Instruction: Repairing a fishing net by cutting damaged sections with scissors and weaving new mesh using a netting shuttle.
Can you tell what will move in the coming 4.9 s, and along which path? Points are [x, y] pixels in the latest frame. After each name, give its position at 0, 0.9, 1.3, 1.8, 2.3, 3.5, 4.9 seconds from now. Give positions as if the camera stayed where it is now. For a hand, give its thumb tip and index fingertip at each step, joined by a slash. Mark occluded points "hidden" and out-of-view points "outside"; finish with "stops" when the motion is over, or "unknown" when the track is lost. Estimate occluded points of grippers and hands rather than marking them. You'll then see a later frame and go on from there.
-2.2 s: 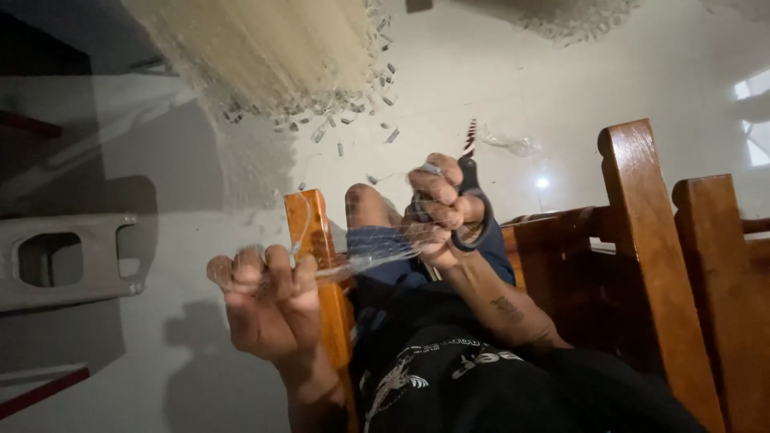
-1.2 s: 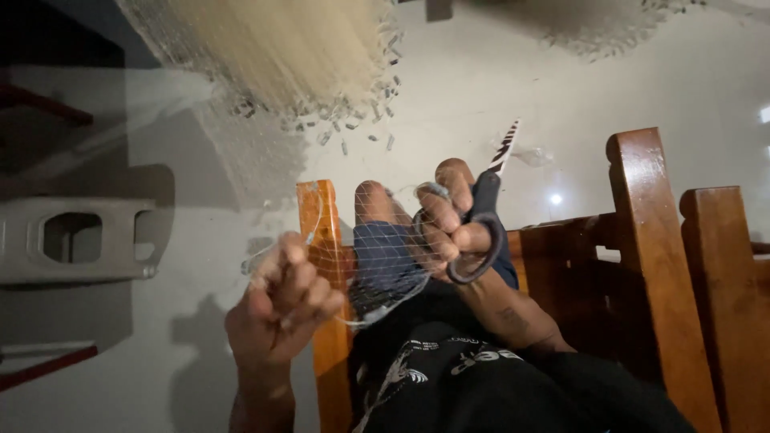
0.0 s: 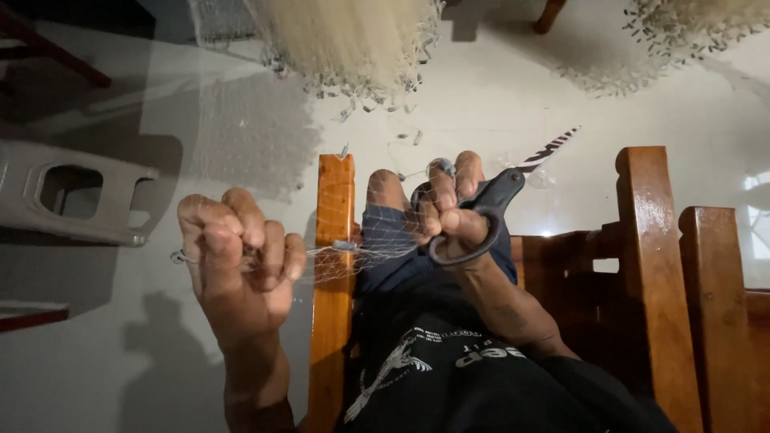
black-handled scissors with striped blades: [505, 186] [507, 186] [456, 168] [443, 297] [401, 303] [386, 288] [395, 299]
nylon fishing net with small weights: [337, 235] [325, 223] [304, 209] [290, 206] [296, 196] [286, 201] [248, 203]
left hand: [220, 235]/[235, 235] [229, 241]/[242, 243] [246, 250]/[252, 252] [282, 258]/[318, 274] [278, 256]/[290, 254] [273, 255]/[280, 249] [203, 237]/[217, 233]
right hand: [446, 217]/[462, 194] [443, 211]/[460, 190] [384, 202]/[401, 177] [463, 360]/[415, 326] [435, 360]/[386, 344] [383, 337]/[364, 316] [415, 360]/[378, 339]

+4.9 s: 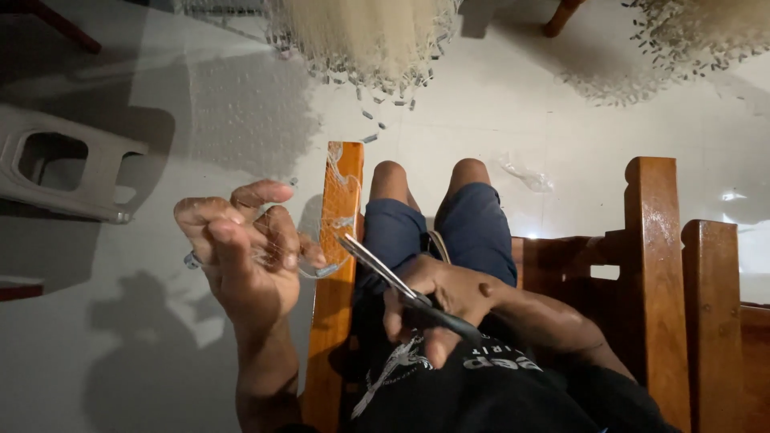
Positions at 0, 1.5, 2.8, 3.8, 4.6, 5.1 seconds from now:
black-handled scissors with striped blades: [415, 301] [403, 219] [458, 164] [307, 186] [446, 166] [537, 198]
nylon fishing net with small weights: [271, 192] [271, 192] [278, 205] [248, 172] [318, 195] [377, 183]
left hand: [224, 226]/[235, 222] [235, 238]/[244, 232] [217, 230]/[228, 236] [235, 216]/[244, 211] [303, 233]/[272, 227] [367, 212]/[360, 206]
right hand: [436, 366]/[394, 341] [323, 238]/[325, 226] [378, 208]/[401, 189] [309, 191]/[297, 178] [360, 203]/[386, 182] [425, 207]/[466, 189]

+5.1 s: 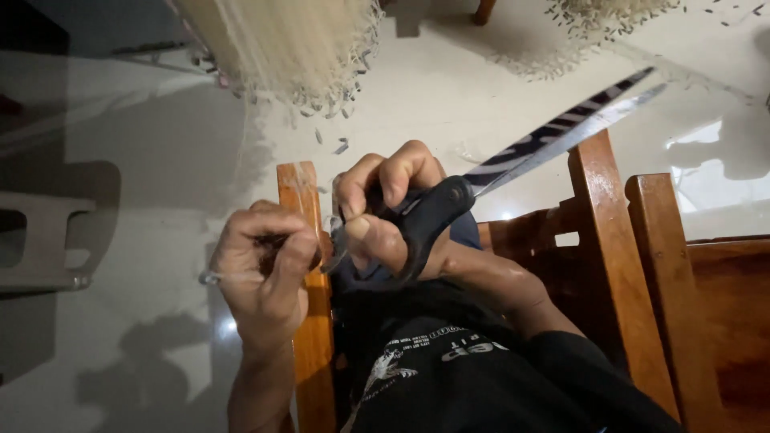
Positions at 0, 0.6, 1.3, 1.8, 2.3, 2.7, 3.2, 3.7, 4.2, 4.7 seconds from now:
black-handled scissors with striped blades: [457, 192] [540, 169] [758, 119] [659, 50] [720, 83] [609, 115] [583, 112] [578, 105] [524, 166] [502, 282]
nylon fishing net with small weights: [307, 204] [359, 171] [542, 117] [514, 99] [540, 78] [542, 87] [536, 105] [518, 107] [450, 69] [283, 108]
left hand: [307, 234]/[299, 229] [310, 253]/[339, 194] [562, 118]/[549, 100] [486, 45]/[462, 55] [514, 1]/[498, 0] [534, 1]/outside [547, 15]/[513, 6] [510, 33]/[508, 15] [409, 63]/[397, 68] [251, 196]/[238, 181]
right hand: [353, 221]/[391, 196] [413, 193]/[458, 165] [675, 101]/[663, 116] [594, 40]/[574, 39] [585, 112]/[630, 71] [490, 174]/[549, 114] [474, 156]/[528, 96] [473, 148]/[522, 96] [492, 198]/[511, 182] [511, 322]/[512, 304]

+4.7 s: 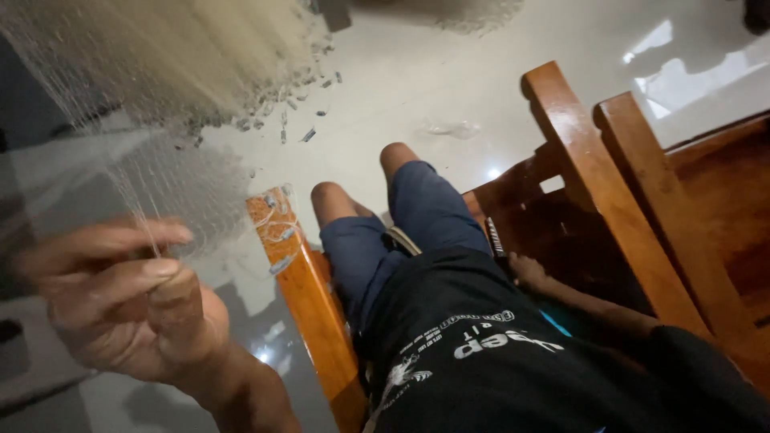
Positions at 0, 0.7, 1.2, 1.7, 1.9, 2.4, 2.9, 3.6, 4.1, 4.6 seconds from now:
black-handled scissors with striped blades: [497, 244] [493, 209] [493, 209] [493, 209] [493, 209] hidden hidden hidden hidden hidden
nylon fishing net with small weights: [180, 180] [220, 200] [301, 147] [306, 132] [318, 120] [348, 90] [284, 151] [202, 156] [118, 191] [130, 189]
left hand: [171, 286]/[162, 267] [148, 298]/[140, 311] [317, 203]/[312, 203] [299, 234]/[304, 233] [288, 215]/[295, 202] [190, 236]/[208, 108] [139, 294]/[116, 161] [27, 275]/[157, 221] outside/[46, 274] outside/[6, 269]
right hand: [517, 280]/[513, 263] [333, 195]/[326, 200] [360, 176]/[308, 140] [457, 73]/[259, 64] [456, 20]/[264, 41] [484, 15]/outside [387, 121]/[323, 31] [352, 101]/[298, 95] [312, 83]/[239, 101] [323, 58]/[251, 64]

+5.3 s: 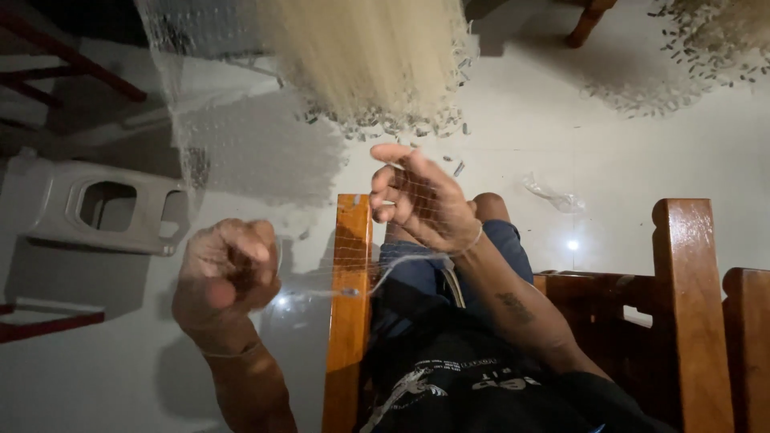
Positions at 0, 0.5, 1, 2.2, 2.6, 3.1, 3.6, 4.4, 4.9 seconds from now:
black-handled scissors with striped blades: hidden hidden hidden [584, 284] [479, 234] [400, 245] [386, 244] [369, 237] [367, 233]
nylon fishing net with small weights: [289, 192] [261, 180] [222, 177] [200, 200] [205, 202] [224, 202] [233, 196] [241, 195] [241, 195]
left hand: [223, 284]/[262, 253] [132, 258]/[229, 224] [105, 250]/[173, 244] [69, 293]/[193, 228] [77, 306]/[211, 233] [98, 335]/[232, 233] [119, 343]/[252, 233] [135, 347]/[261, 238] [125, 341]/[253, 229]
right hand: [418, 156]/[374, 152] [410, 240]/[406, 235] [566, 346]/[570, 317] [559, 291]/[563, 297] [475, 278]/[461, 219] [405, 276]/[392, 223] [394, 267]/[390, 227] [387, 233]/[380, 215] [393, 227]/[377, 213]

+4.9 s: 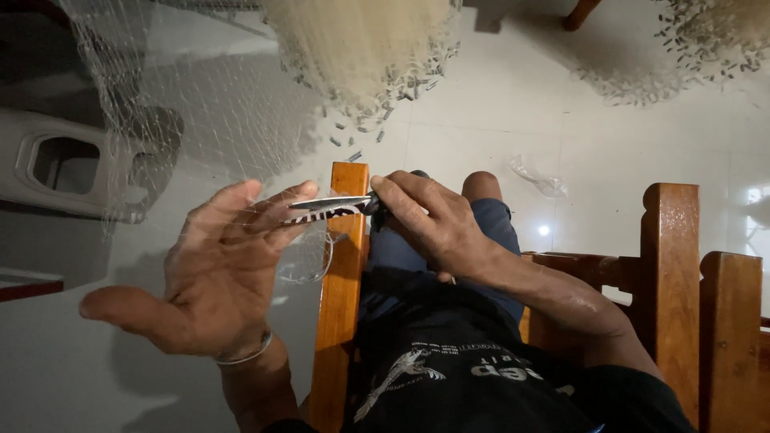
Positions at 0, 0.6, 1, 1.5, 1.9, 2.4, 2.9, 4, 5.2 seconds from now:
black-handled scissors with striped blades: [365, 204] [360, 204] [398, 194] [432, 165] [417, 190] [445, 183] [562, 307] hidden hidden
nylon fishing net with small weights: [235, 150] [226, 150] [227, 148] [224, 139] [226, 141] [220, 152] [216, 149] [232, 150] [242, 183]
left hand: [97, 312]/[247, 190] [85, 306]/[234, 178] [77, 283]/[228, 186] [72, 254]/[235, 172] [90, 255]/[242, 197] [84, 269]/[252, 250] [69, 255]/[225, 262] [93, 238]/[239, 232] [77, 231]/[197, 173]
right hand: [394, 200]/[380, 182] [398, 201]/[372, 180] [386, 211]/[396, 172] [393, 224]/[422, 150] [401, 262]/[404, 178] [415, 243]/[432, 174] [558, 329]/[558, 307] [439, 250]/[433, 247] [428, 216]/[425, 155]

